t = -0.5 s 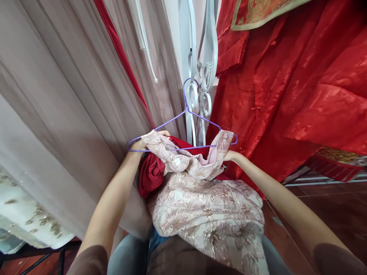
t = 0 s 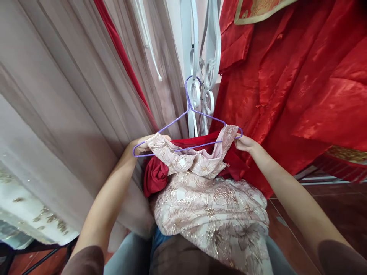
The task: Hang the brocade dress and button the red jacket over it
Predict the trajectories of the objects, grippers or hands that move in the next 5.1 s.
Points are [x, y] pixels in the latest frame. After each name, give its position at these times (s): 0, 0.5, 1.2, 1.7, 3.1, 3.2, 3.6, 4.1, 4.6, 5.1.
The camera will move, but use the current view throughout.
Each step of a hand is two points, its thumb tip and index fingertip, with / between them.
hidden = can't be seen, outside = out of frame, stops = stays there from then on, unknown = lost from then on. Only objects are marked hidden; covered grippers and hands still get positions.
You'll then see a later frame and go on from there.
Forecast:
red jacket with gold clasps: [190, 151] [191, 141] [191, 142] [193, 143] [194, 146] [194, 145] [195, 146] [194, 147] [192, 148] [191, 149]
left hand: [164, 130]/[167, 131] [163, 121]/[168, 116] [145, 138]/[134, 141] [145, 141]/[144, 140] [168, 127]/[169, 124] [167, 127]/[168, 124] [167, 126]/[168, 125] [166, 126]/[168, 125] [168, 135]/[169, 119] [168, 155]/[158, 148]
right hand: [223, 138]/[222, 139] [227, 101]/[228, 105] [229, 135]/[236, 120] [237, 120]/[237, 122] unknown

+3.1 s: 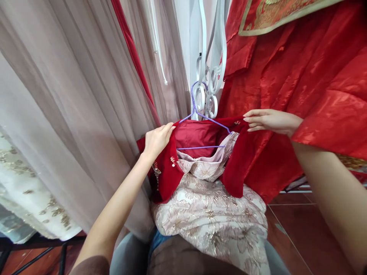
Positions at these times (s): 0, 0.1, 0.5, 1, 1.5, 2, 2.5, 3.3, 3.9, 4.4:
left hand: [173, 128]/[173, 125] [172, 128]/[173, 125] [171, 127]/[172, 126] [171, 127]/[172, 125] [172, 136]/[174, 120] [171, 155]/[162, 148] [191, 146]/[188, 138] [186, 153]/[181, 147] [189, 152]/[185, 147] [188, 157]/[187, 155]

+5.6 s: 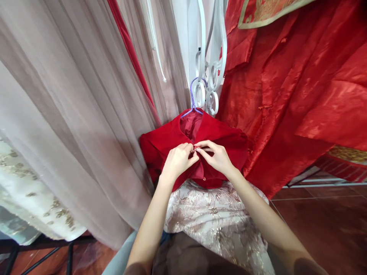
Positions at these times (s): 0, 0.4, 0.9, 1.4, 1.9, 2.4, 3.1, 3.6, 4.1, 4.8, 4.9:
left hand: [194, 154]/[192, 157] [195, 154]/[196, 157] [192, 156]/[193, 154] [197, 153]/[192, 154] [195, 151]/[193, 152] [191, 151]/[190, 156] [192, 149]/[190, 154] [184, 155]/[191, 155] [174, 170]/[182, 173] [174, 165]/[168, 166] [173, 165]/[168, 166]
right hand: [199, 151]/[195, 147] [198, 150]/[195, 146] [198, 151]/[196, 147] [198, 150]/[195, 147] [196, 148]/[194, 144] [196, 148]/[193, 144] [196, 148]/[195, 143] [195, 169]/[202, 176] [184, 183]/[189, 173] [185, 177]/[183, 174] [182, 174]/[181, 170]

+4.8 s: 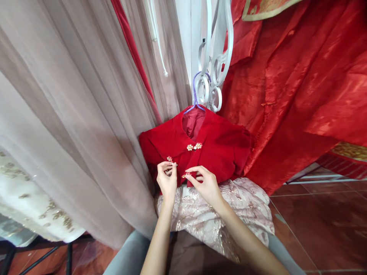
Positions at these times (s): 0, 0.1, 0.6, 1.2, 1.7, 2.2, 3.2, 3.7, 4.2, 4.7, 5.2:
left hand: [175, 163]/[169, 164] [175, 163]/[170, 164] [176, 165]/[174, 163] [179, 165]/[176, 164] [189, 181]/[189, 182] [187, 181]/[180, 176] [183, 182]/[180, 180] [181, 180]/[181, 179] [184, 183]/[182, 178] [184, 182]/[184, 179] [163, 178]/[161, 176]
right hand: [187, 175]/[186, 172] [184, 172]/[183, 168] [179, 163]/[178, 161] [179, 162]/[177, 159] [195, 184]/[195, 176] [197, 182]/[198, 178] [191, 182]/[182, 176] [188, 181]/[183, 178] [188, 180]/[182, 174] [187, 178]/[182, 175] [203, 170]/[200, 167]

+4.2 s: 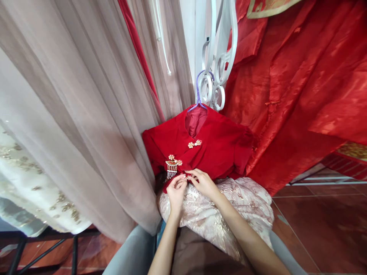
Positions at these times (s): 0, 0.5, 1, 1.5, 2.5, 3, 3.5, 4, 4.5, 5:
left hand: [186, 181]/[184, 176] [186, 180]/[186, 177] [165, 176]/[164, 174] [181, 177]/[182, 178] [188, 182]/[185, 182] [177, 160]/[177, 159] [178, 158]/[174, 159] [199, 146]/[198, 145] [201, 145]/[198, 146] [193, 139]/[193, 142]
right hand: [190, 178]/[184, 172] [189, 177]/[184, 173] [206, 168]/[202, 166] [196, 177]/[193, 173] [189, 181]/[189, 179] [194, 187]/[192, 185] [195, 187]/[193, 185] [196, 187]/[195, 186] [198, 186]/[196, 185] [202, 150]/[196, 146]

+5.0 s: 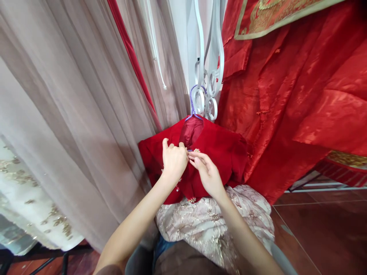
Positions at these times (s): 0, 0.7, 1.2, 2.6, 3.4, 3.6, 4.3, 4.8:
pale pink brocade dress: [211, 216] [211, 216] [209, 207] [211, 209] [213, 208] [213, 207] [210, 209] [207, 210]
red jacket with gold clasps: [194, 157] [196, 146] [194, 156] [189, 167] stops
left hand: [188, 149]/[188, 152] [148, 152]/[152, 137] [162, 156]/[161, 156] [150, 166]/[149, 164] [171, 142]/[171, 143] [171, 142]/[171, 144] [155, 143]/[154, 143] [140, 147]/[139, 148]
right hand: [196, 160]/[191, 155] [227, 144]/[233, 141] [232, 135]/[231, 143] [254, 150]/[252, 151] [260, 147]/[257, 147] [260, 145]/[257, 146] [230, 134]/[228, 138] [229, 133]/[229, 137]

